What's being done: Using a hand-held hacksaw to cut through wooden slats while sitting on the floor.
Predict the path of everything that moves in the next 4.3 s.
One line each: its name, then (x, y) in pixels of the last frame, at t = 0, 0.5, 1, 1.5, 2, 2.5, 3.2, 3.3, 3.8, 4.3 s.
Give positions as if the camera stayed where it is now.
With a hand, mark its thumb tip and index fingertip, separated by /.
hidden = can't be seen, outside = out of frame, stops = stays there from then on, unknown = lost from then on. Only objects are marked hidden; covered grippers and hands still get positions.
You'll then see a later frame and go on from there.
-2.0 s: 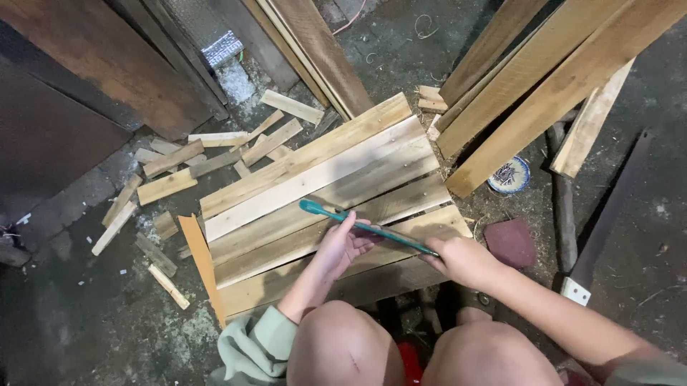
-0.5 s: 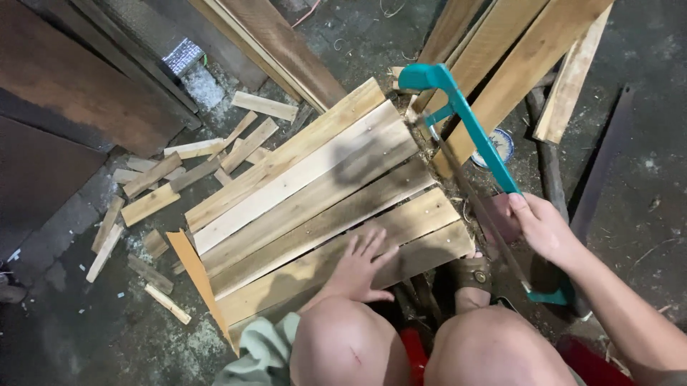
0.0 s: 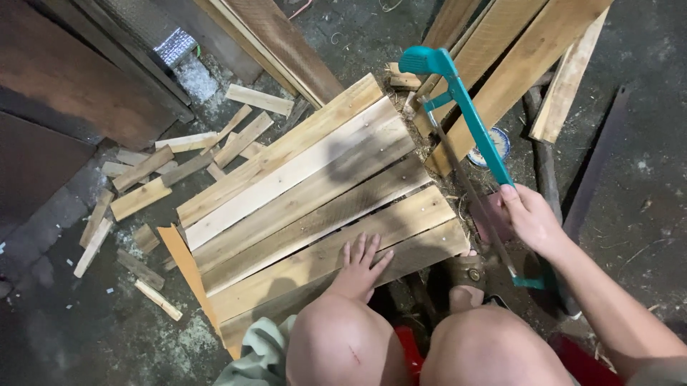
teal hacksaw: (476, 145) (451, 141) (428, 129) (404, 94) (414, 97) (401, 105) (407, 111) (410, 113) (398, 96) (400, 95)
left hand: (370, 284)/(392, 251) (356, 228)/(331, 196) (355, 222)/(331, 196) (356, 222)/(332, 195) (358, 219)/(335, 195) (359, 221)/(335, 196) (375, 209)/(358, 182) stops
right hand: (502, 186)/(503, 212) (474, 168)/(472, 191) (434, 142)/(436, 164) (403, 97)/(406, 118) (413, 101)/(418, 121) (399, 113)/(406, 126) (411, 118)/(419, 134) (414, 119)/(424, 134) (400, 107)/(409, 123) (401, 107)/(409, 121)

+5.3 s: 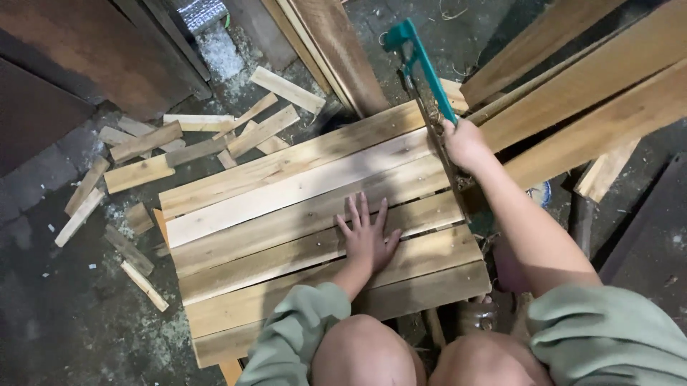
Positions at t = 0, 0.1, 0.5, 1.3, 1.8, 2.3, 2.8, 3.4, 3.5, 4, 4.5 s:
teal hacksaw: (443, 113) (431, 100) (448, 108) (438, 96) (437, 104) (475, 89) (500, 128) (472, 160) (473, 160) (469, 164) (469, 164)
long golden-brown wooden slat: (599, 123) (599, 123) (599, 123) (599, 123) (599, 123) (599, 123) (599, 123) (599, 123) (599, 123) (599, 123) (636, 104)
right hand: (444, 119)/(446, 134) (434, 108)/(437, 122) (451, 117)/(455, 132) (439, 103)/(443, 118) (440, 115)/(443, 131) (477, 102)/(470, 126) (504, 143)/(496, 163) (470, 174)/(468, 188) (468, 177)/(471, 188) (505, 176)/(508, 187) (635, 101)/(670, 111)

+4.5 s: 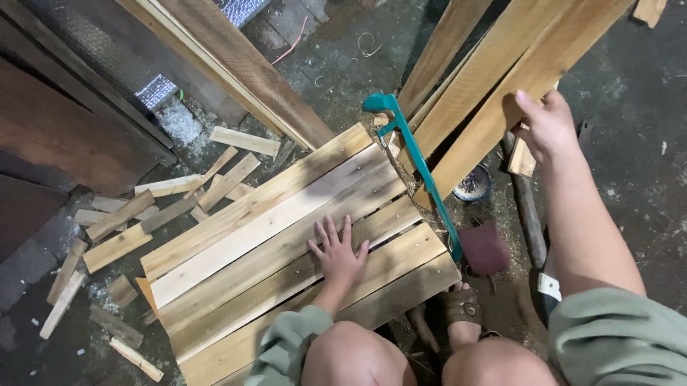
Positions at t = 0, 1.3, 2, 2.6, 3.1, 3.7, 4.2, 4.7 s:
long golden-brown wooden slat: (521, 94) (376, 287) (343, 354) (323, 307) (320, 287) (318, 290) (330, 281) (337, 278)
left hand: (366, 241)/(346, 216) (289, 362)/(278, 332) outside/(258, 378) (269, 370)/(245, 334) (258, 345)/(242, 312) (255, 348)/(238, 320) (208, 365)/(180, 366) (194, 355)/(196, 351)
right hand: (519, 92)/(552, 94) (412, 252)/(407, 244) (449, 279)/(452, 275) (421, 228)/(427, 221) (416, 213)/(424, 204) (424, 216)/(425, 206) (426, 214)/(431, 210) (431, 214)/(435, 203)

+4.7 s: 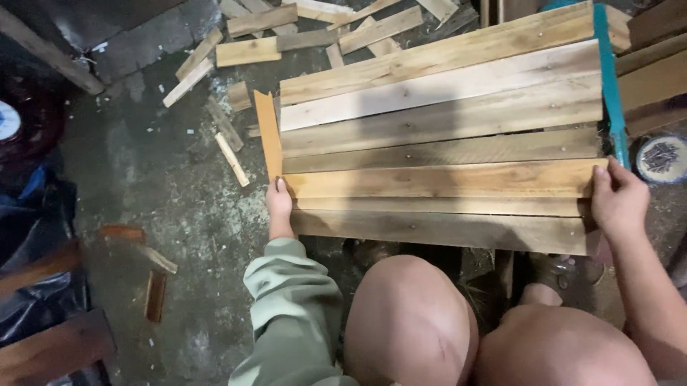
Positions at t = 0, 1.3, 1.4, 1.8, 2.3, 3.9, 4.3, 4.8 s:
long golden-brown wooden slat: (445, 180) (522, 171) (574, 176) (636, 183) (658, 155) outside outside outside
left hand: (278, 179)/(278, 178) (320, 171)/(318, 173) (336, 172)/(338, 173) (365, 165)/(366, 169) (337, 165)/(343, 174) (345, 152)/(356, 156) (357, 164)/(367, 166) (370, 173)/(379, 176)
right hand: (599, 167)/(609, 158) outside outside outside outside outside outside outside

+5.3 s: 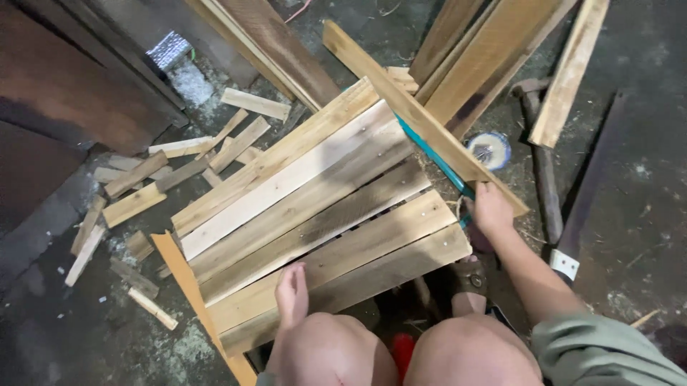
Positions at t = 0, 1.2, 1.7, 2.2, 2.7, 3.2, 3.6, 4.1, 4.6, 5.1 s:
teal hacksaw: (425, 150) (430, 153) (434, 143) (482, 141) (431, 113) (350, 117) (350, 219) (419, 200) (398, 126) (394, 123)
left hand: (299, 268)/(307, 265) (357, 303)/(365, 269) (352, 298)/(365, 267) (364, 297)/(369, 264) (362, 203)/(363, 203) (362, 137)/(354, 150) (320, 199)/(324, 206) (364, 156)/(364, 120) (370, 265)/(331, 209) (370, 263)/(334, 209)
right hand: (463, 198)/(478, 191) (463, 198)/(477, 191) (468, 173)/(467, 186) (537, 201)/(538, 205) (479, 188)/(469, 194) (408, 222)/(392, 207) (477, 277)/(469, 240) (444, 261)/(452, 270) (425, 184)/(431, 197) (435, 178)/(439, 189)

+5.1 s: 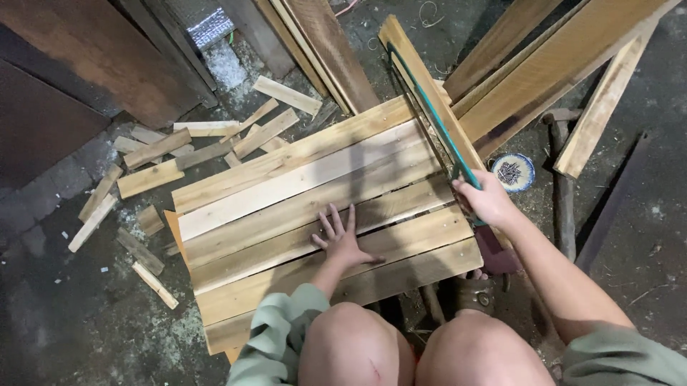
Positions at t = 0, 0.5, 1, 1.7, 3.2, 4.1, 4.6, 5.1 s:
teal hacksaw: (437, 127) (427, 116) (423, 120) (454, 156) (437, 129) (435, 144) (437, 135) (438, 139)
right hand: (455, 187)/(458, 198) (441, 177)/(444, 184) (438, 181)/(441, 186) (478, 231)/(478, 239) (469, 189)/(474, 201) (464, 223)/(463, 226) (469, 201)/(476, 212) (466, 199)/(469, 218)

